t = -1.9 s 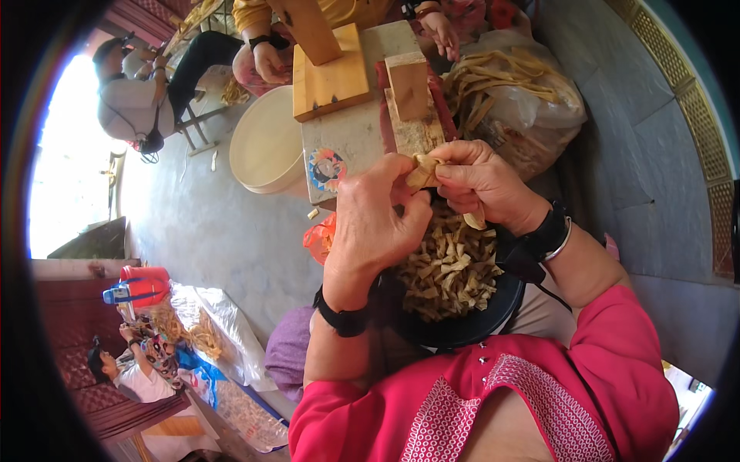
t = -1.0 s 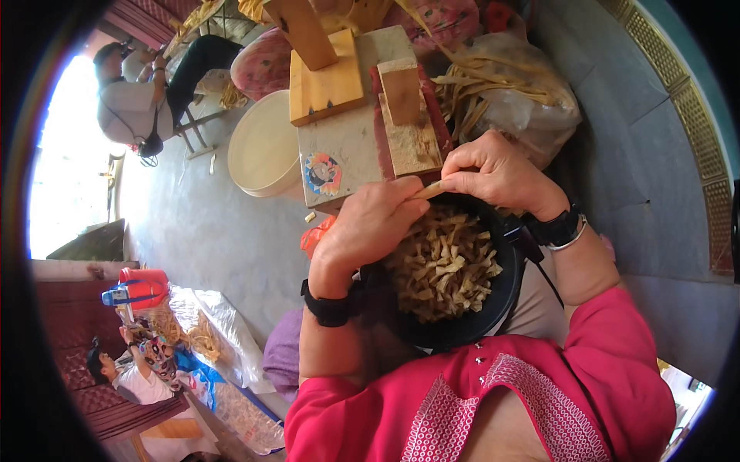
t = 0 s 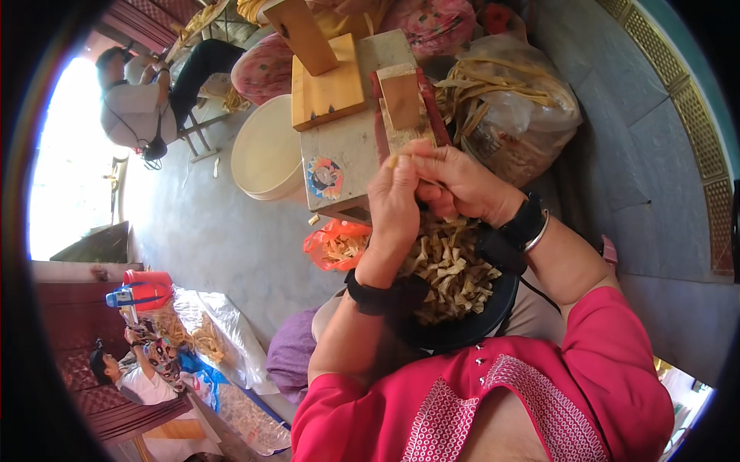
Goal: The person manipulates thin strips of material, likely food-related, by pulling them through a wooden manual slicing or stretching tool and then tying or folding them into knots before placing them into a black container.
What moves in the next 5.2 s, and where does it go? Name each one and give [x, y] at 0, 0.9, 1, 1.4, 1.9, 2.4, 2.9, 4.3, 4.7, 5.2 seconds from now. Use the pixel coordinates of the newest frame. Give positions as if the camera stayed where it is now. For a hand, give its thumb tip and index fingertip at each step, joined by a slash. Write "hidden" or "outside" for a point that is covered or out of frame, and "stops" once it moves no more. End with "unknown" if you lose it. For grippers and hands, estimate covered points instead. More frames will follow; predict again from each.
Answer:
tan tofu skin strip: [395, 162] [424, 159] [421, 160] [420, 191] [421, 181] [428, 171] [429, 188] [413, 157] [391, 211] [421, 166]
left hand: [403, 155]/[426, 149] [411, 188]/[411, 153] [407, 191]/[408, 164] [403, 188]/[406, 186] [399, 182]/[398, 175] [372, 182]/[367, 222] [425, 199]/[412, 174] [400, 181]/[413, 145] [339, 154]/[362, 173] [423, 175]/[420, 161]
right hand: [413, 158]/[408, 176] [419, 178]/[415, 183] [422, 175]/[425, 197] [425, 196]/[436, 202] [437, 188]/[423, 186] [459, 163]/[457, 170] [443, 184]/[451, 192] [436, 172]/[432, 197] [411, 208]/[420, 228] [414, 203]/[410, 189]

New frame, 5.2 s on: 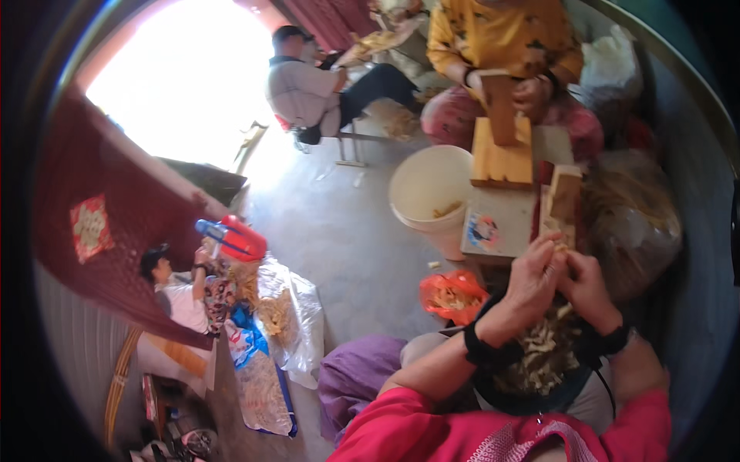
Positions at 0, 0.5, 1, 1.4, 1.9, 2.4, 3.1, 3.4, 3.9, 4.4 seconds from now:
tan tofu skin strip: [561, 247] [564, 275] [558, 271] [563, 261] [573, 267] [565, 258] [565, 230] [600, 212] [559, 221] [554, 218]
left hand: [561, 254]/[560, 243] [555, 265]/[560, 263] [547, 265]/[546, 268] [559, 271]/[553, 265] [545, 264]/[533, 285] [549, 262]/[541, 263] [546, 229]/[538, 225] [569, 258]/[560, 253] [543, 224]/[540, 212] [539, 220]/[536, 213]
right hand: [547, 273]/[546, 263] [568, 257]/[575, 274] [563, 270]/[558, 267] [573, 255]/[566, 257] [592, 265]/[588, 272] [576, 256]/[578, 260] [569, 223]/[575, 225] [590, 209]/[581, 217] [574, 215]/[572, 217] [567, 215]/[566, 217]

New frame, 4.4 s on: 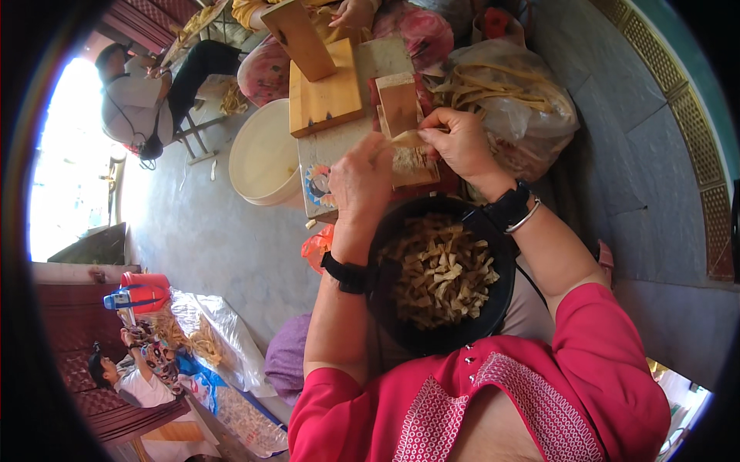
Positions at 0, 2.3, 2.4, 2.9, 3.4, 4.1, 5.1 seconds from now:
tan tofu skin strip: hidden hidden hidden [502, 192] [677, 155] [408, 187] [435, 176]
left hand: [386, 148]/[380, 141] [454, 287]/[451, 275] [453, 286]/[450, 276] [465, 285]/[462, 272] [508, 288]/[503, 270] [434, 201]/[416, 126] [419, 201]/[424, 174]
right hand: [421, 130]/[422, 133] [526, 211]/[525, 208] [507, 211]/[505, 209] [521, 181]/[521, 182] unknown

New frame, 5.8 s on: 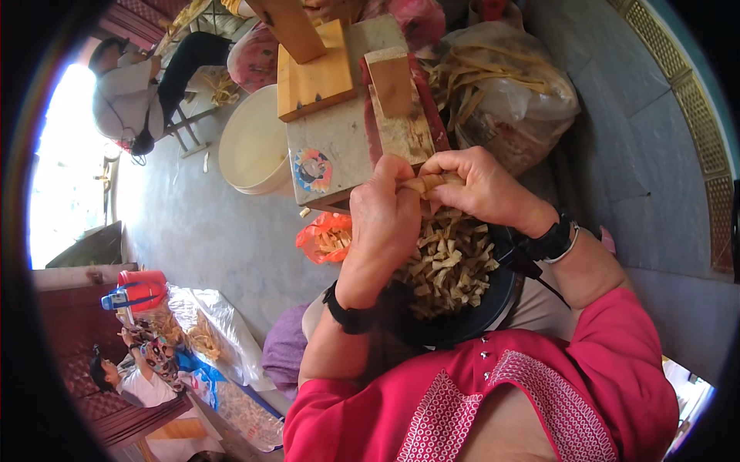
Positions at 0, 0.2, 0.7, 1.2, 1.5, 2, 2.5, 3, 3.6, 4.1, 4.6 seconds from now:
tan tofu skin strip: [429, 184] [437, 180] [436, 181] [435, 178] [442, 186] [445, 197] [436, 175] [408, 106] [403, 157] [370, 186] [423, 162]
left hand: [404, 184]/[407, 176] [403, 178]/[403, 173] [424, 176]/[423, 200] [422, 189]/[415, 212] [412, 195]/[403, 225] [430, 196]/[423, 177] [414, 190]/[409, 189] [388, 120]/[377, 110] [413, 157]/[418, 134] [269, 167]/[304, 152] [400, 195]/[405, 167]
right hand: [428, 190]/[423, 187] [457, 176]/[441, 175] [448, 185]/[428, 167] [451, 175]/[452, 190] [466, 176]/[477, 193] [458, 193]/[462, 198] [455, 169]/[458, 167] [432, 101]/[433, 100] [410, 158]/[401, 172] [402, 188]/[396, 212] [411, 178]/[403, 188]

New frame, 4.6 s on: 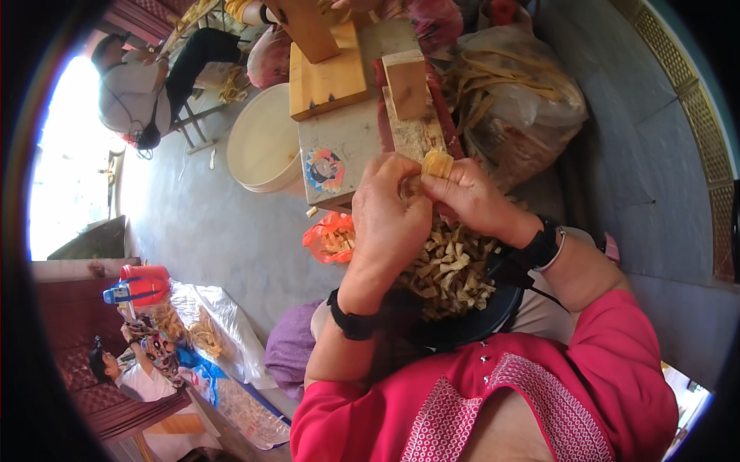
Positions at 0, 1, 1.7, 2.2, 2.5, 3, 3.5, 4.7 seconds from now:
tan tofu skin strip: [435, 166] [434, 197] [442, 184] [443, 201] [423, 122] [441, 116] [389, 179] [436, 198]
left hand: [411, 198]/[416, 171] [405, 184]/[408, 180] [393, 190]/[384, 221] [431, 217]/[426, 212] [406, 137]/[399, 132] [401, 151]/[386, 145] [342, 142]/[380, 147] [414, 197]/[422, 193]
right hand: [423, 181]/[414, 191] [446, 194]/[436, 198] [482, 178]/[480, 184] [463, 197]/[464, 193] [443, 122]/[445, 120] [453, 115]/[459, 116] [405, 191]/[400, 202] [442, 196]/[431, 206]

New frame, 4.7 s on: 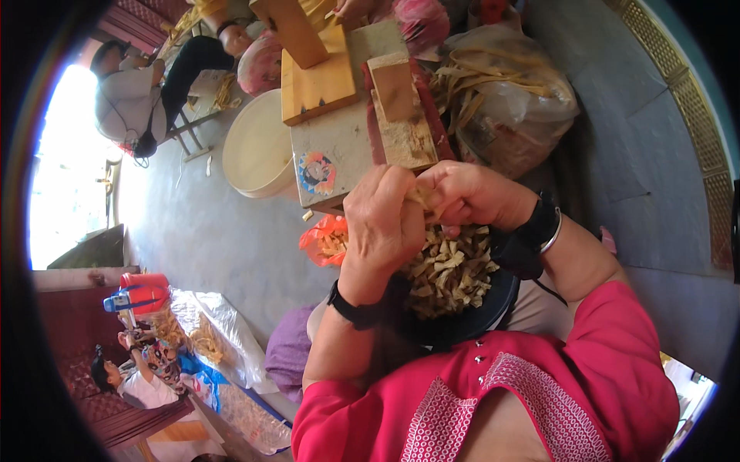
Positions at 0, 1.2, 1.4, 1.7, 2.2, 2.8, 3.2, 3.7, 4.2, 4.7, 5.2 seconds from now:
tan tofu skin strip: [423, 198] [420, 174] [425, 173] [418, 173] [420, 174] [425, 179] [419, 186] [435, 188] [443, 179] [442, 197] [431, 186]
left hand: [402, 198]/[409, 193] [406, 191]/[412, 175] [415, 190]/[421, 177] [409, 180]/[417, 169] [401, 182]/[400, 171] [409, 187]/[409, 181] [393, 191]/[401, 176] [405, 187]/[407, 181] [425, 185]/[428, 174] [429, 213]/[425, 219] [430, 201]/[420, 222]
right hand: [429, 195]/[419, 206] [439, 151]/[426, 162] [442, 153]/[427, 160] [435, 162]/[439, 160] [422, 199]/[427, 173] [432, 192]/[424, 167] [435, 193]/[430, 196] [441, 169]/[436, 178] [456, 159]/[444, 168] [444, 206]/[442, 181] [449, 188]/[450, 186]

